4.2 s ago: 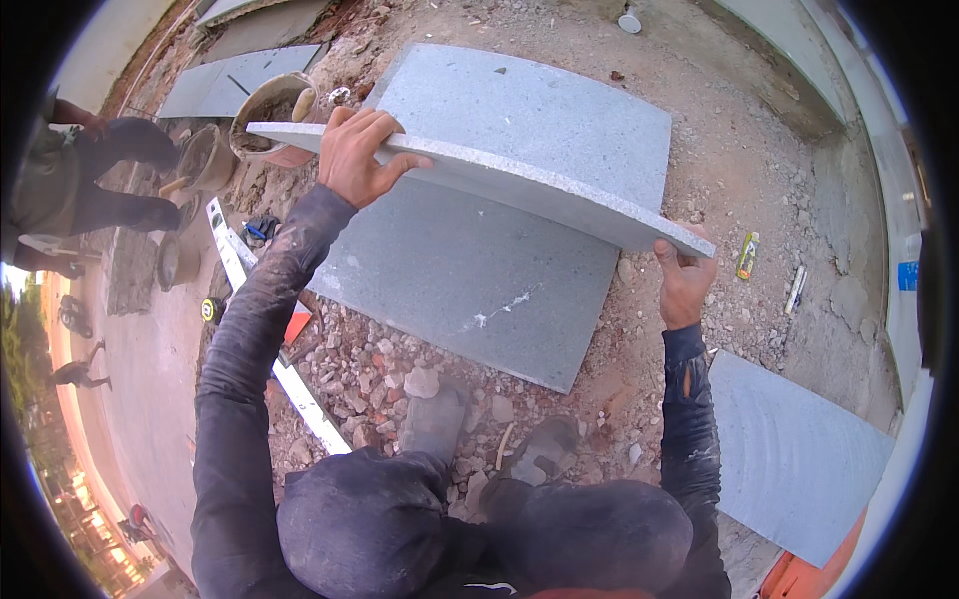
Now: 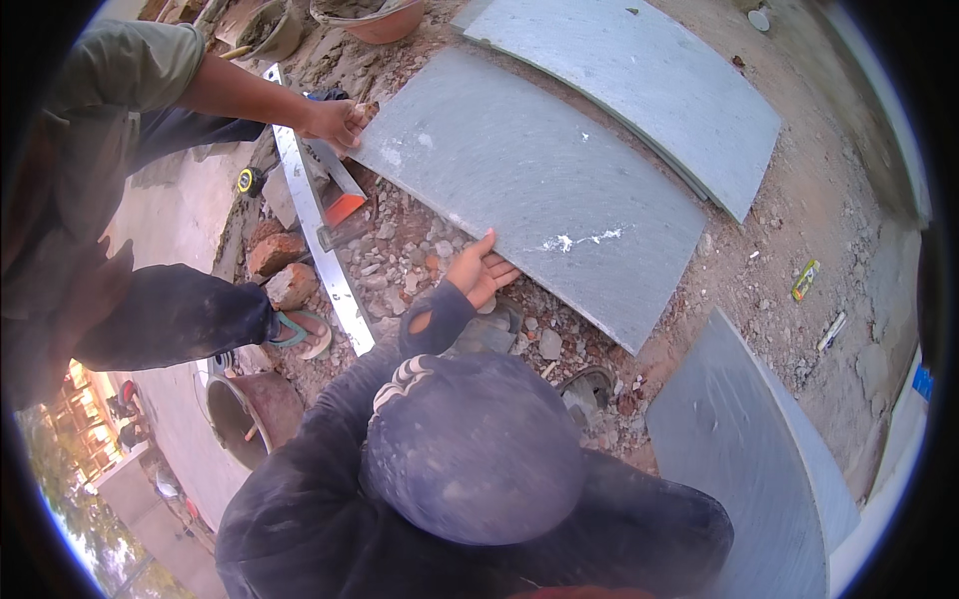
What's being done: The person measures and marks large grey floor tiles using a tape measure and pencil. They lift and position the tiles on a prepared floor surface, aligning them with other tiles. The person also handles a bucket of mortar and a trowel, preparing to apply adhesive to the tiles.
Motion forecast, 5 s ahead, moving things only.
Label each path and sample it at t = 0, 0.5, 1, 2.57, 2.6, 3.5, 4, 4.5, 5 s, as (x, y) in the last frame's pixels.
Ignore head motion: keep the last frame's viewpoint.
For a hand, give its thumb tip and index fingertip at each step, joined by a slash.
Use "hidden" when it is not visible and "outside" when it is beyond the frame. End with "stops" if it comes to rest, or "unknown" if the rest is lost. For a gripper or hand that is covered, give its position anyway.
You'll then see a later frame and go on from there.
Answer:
grey tile with white streaks and round patch: hidden hidden (744, 481) (625, 556) (624, 553) (748, 477) (781, 332) (576, 270) (557, 242)
long grey tile with white splatter: (532, 187) (537, 190) (434, 96) stops
left hand: (492, 229)/(508, 238) (504, 241)/(509, 255) (496, 252)/(508, 262) (593, 396)/(573, 398) (595, 399)/(576, 402) (670, 319)/(687, 323) (601, 170)/(614, 190) (465, 152)/(437, 167) (470, 112)/(435, 119)

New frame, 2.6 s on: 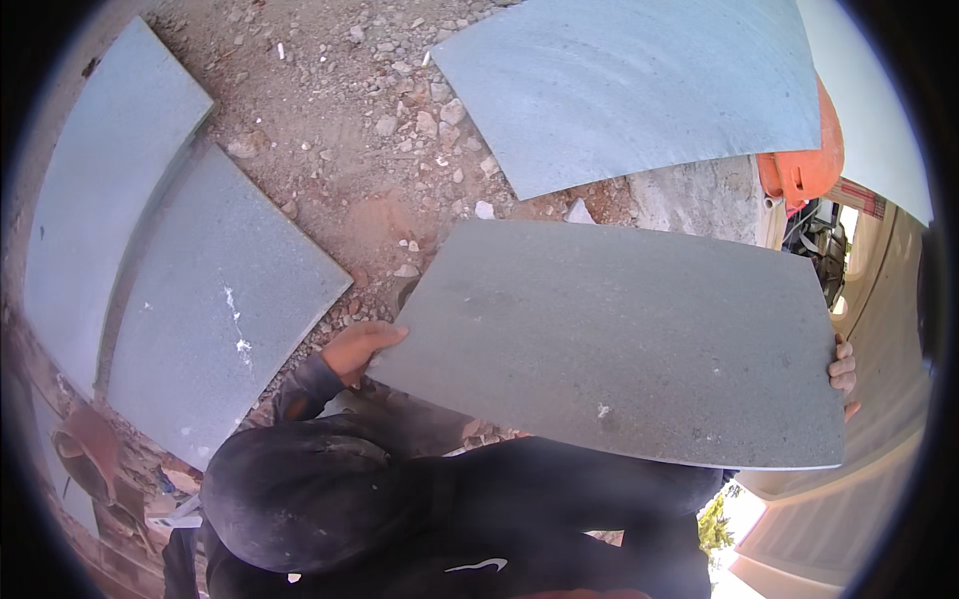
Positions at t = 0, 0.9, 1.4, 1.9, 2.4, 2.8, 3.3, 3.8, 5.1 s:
grey tile with white streaks and round patch: (617, 341) (554, 304) (198, 317) (258, 335) (243, 309) (232, 296) (225, 300) (219, 299) (215, 293)
left hand: (402, 328)/(406, 342) (254, 357)/(281, 277) (147, 413)/(160, 368) (177, 423)/(196, 428) (150, 394)/(163, 406) (145, 381)/(157, 393) (141, 378)/(159, 388) (150, 375)/(157, 389) (199, 412)/(189, 417)

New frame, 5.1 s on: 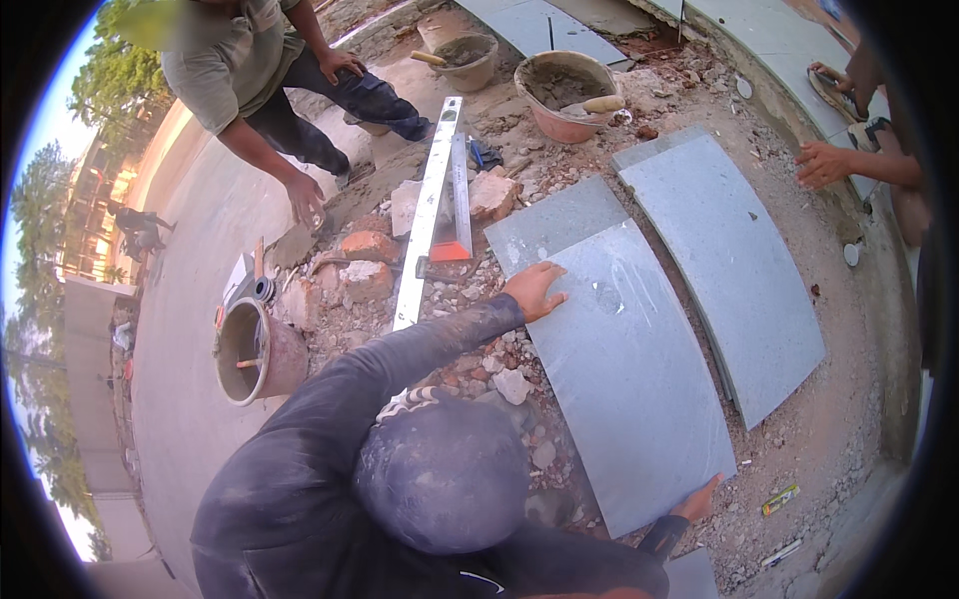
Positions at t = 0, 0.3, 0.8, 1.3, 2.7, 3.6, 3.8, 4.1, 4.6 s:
pinkish-orange mortar bucket: (568, 96) (568, 96) (567, 94) (551, 127) (465, 283) (474, 285) (472, 284) (462, 277) (441, 261)
wooden-handled trowel: (589, 108) (589, 108) (589, 108) (589, 108) (543, 299) (495, 347) (502, 349) (583, 411) (655, 472)
left hand: (563, 295)/(559, 273) (505, 283)/(496, 284) (560, 103)/(560, 119) (515, 148)/(514, 149) (428, 267)/(433, 257) (412, 252)/(436, 256) (401, 245)/(431, 253) (396, 234)/(421, 240) (405, 207)/(421, 220)
right hand: (720, 473)/(702, 483) (715, 474)/(700, 489) (702, 529)/(688, 534) (734, 370)/(740, 376) (570, 294)/(570, 287) (525, 365)/(524, 351) (536, 376)/(537, 355) (599, 458)/(608, 435) (609, 517)/(642, 506)

